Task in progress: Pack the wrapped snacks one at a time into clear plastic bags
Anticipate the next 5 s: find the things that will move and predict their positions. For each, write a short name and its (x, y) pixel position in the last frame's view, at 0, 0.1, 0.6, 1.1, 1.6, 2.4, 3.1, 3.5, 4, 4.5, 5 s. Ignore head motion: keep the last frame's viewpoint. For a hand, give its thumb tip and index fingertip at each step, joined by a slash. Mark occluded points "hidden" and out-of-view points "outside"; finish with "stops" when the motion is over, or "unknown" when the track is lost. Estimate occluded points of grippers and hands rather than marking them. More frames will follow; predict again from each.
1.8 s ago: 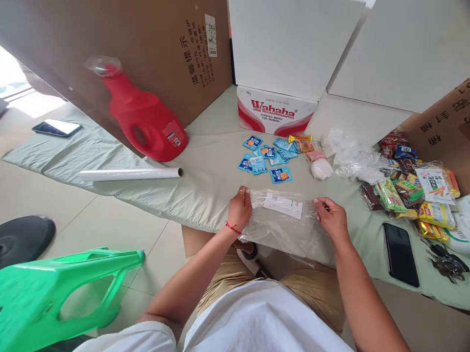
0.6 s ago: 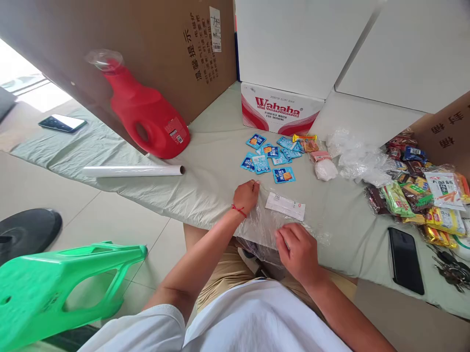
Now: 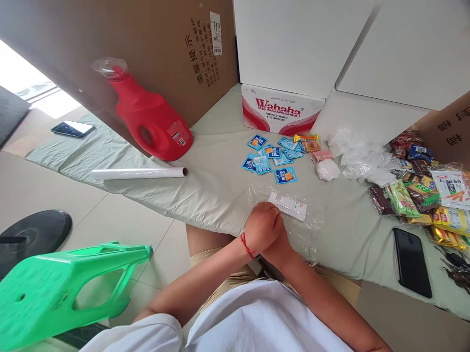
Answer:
clear plastic wrap sheet: (288, 225) (289, 223) (280, 225) (279, 226) (275, 223) (275, 223) (277, 227) (283, 216) (279, 221) (279, 200) (279, 199)
slim white snack packet: (288, 205) (288, 205) (288, 205) (288, 205) (277, 203) stops
left hand: (277, 213)/(279, 219) (269, 203)/(270, 207) (258, 191)/(255, 195) (251, 205)/(250, 192) unknown
right hand: (254, 231)/(248, 213) (256, 232)/(251, 214) (244, 254)/(234, 248) (329, 206)/(325, 200) (287, 219)/(289, 192) unknown

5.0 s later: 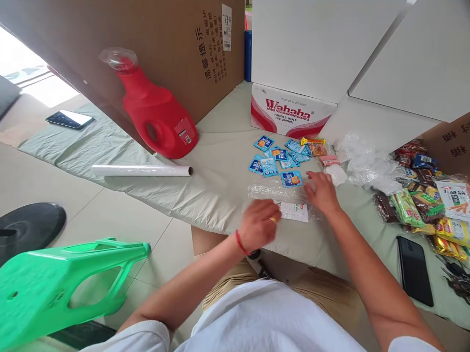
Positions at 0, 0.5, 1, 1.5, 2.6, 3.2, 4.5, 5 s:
clear plastic wrap sheet: (285, 202) (276, 201) (276, 214) (279, 217) (286, 210) (290, 219) hidden hidden
slim white snack packet: (292, 211) (294, 210) (286, 212) (288, 212) (289, 212) (292, 222) hidden hidden
large white snack packet with orange sticks: (455, 198) (455, 198) (455, 198) (455, 198) (455, 198) (455, 198) hidden (437, 202)
left hand: (270, 213)/(279, 209) (283, 215)/(291, 208) (244, 200)/(252, 205) (255, 217)/(252, 217) (284, 213)/(278, 204) (300, 205)/(295, 204) (237, 213)/(240, 212) (239, 214)/(242, 213)
right hand: (306, 185)/(306, 175) (294, 191)/(288, 191) (294, 228)/(280, 220) (291, 231)/(286, 214) (297, 205)/(297, 208) (294, 218)/(288, 212) unknown

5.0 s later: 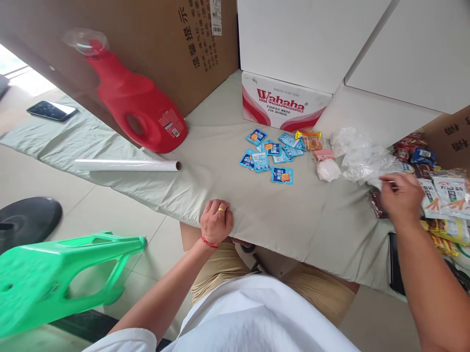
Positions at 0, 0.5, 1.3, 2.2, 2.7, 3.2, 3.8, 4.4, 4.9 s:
clear plastic wrap sheet: hidden hidden (307, 204) (331, 220) (302, 221) (304, 217) (298, 220) (294, 216) (294, 218)
left hand: (228, 210)/(231, 209) (226, 210)/(231, 209) (296, 202)/(296, 201) (319, 221)/(310, 226) (304, 219)/(300, 224) (294, 225)/(290, 227) (293, 209)/(286, 214) (291, 211)/(284, 217) (295, 216)/(288, 220)
right hand: (387, 182)/(380, 176) (350, 161)/(353, 163) (318, 208)/(321, 211) (335, 232)/(335, 236) (308, 235)/(303, 232) (314, 224)/(311, 225) (308, 233)/(304, 231) (302, 223)/(304, 214) (298, 221)/(297, 218)

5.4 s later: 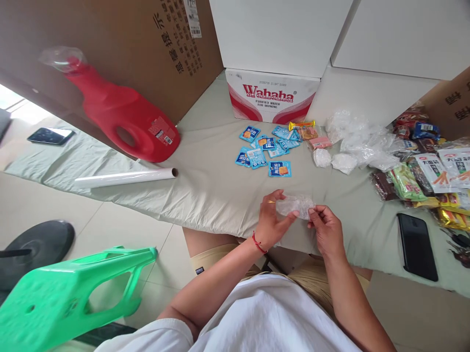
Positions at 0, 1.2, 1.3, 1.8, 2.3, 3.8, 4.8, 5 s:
clear plastic wrap sheet: (295, 206) (304, 203) (311, 202) (311, 209) (307, 202) (307, 224) (283, 213) (284, 219)
left hand: (292, 208)/(284, 193) (270, 195)/(269, 191) (274, 195)/(272, 197) (311, 217)/(307, 216) (287, 193)/(285, 197) (290, 226)/(295, 224) (250, 202)/(247, 206) (259, 229)/(257, 229)
right hand: (310, 209)/(310, 211) (326, 201)/(325, 206) (328, 200)/(327, 204) (320, 207)/(316, 207) (329, 211)/(329, 209) (307, 220)/(304, 209) (297, 223)/(302, 211) (292, 206)/(293, 208)

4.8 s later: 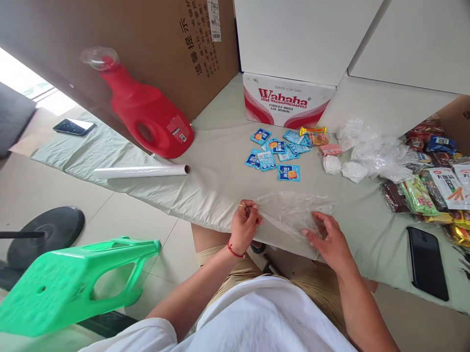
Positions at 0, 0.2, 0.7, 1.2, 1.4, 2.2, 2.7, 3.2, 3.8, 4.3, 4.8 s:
clear plastic wrap sheet: (290, 217) (292, 223) (283, 220) (274, 222) (280, 223) (284, 216) stops
small blue snack packet: (289, 173) (289, 173) (289, 173) (289, 173) (289, 173) (289, 173) (289, 173) (289, 173) (288, 172) (303, 166) (297, 160)
pink snack packet: (330, 150) (330, 150) (330, 150) (330, 150) (330, 150) (330, 150) (330, 150) (330, 150) (330, 150) (330, 150) (316, 169)
left hand: (259, 204)/(255, 207) (266, 230)/(264, 231) (271, 206)/(271, 206) (238, 202)/(233, 193) (253, 213)/(249, 187) (268, 191)/(265, 185) (249, 183)/(251, 188) (265, 192)/(268, 184) (267, 200)/(264, 182) stops
right hand: (304, 227)/(309, 216) (301, 211)/(301, 213) (287, 212)/(286, 213) (307, 209)/(305, 213) (305, 209)/(304, 214) (311, 221)/(312, 218) (310, 193)/(308, 196) (312, 197)/(312, 202) (296, 172)/(294, 165) (305, 163)/(306, 166) unknown

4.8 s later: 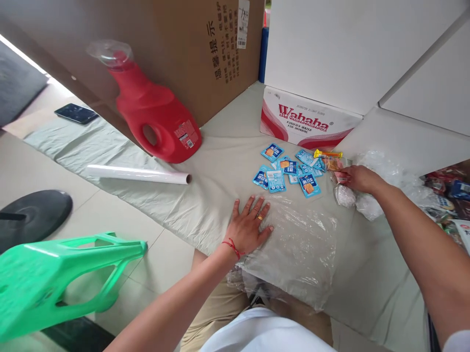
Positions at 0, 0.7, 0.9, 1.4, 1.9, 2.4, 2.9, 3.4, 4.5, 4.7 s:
pink snack packet: (329, 201) (295, 245) (287, 238) (282, 235) (284, 237) stops

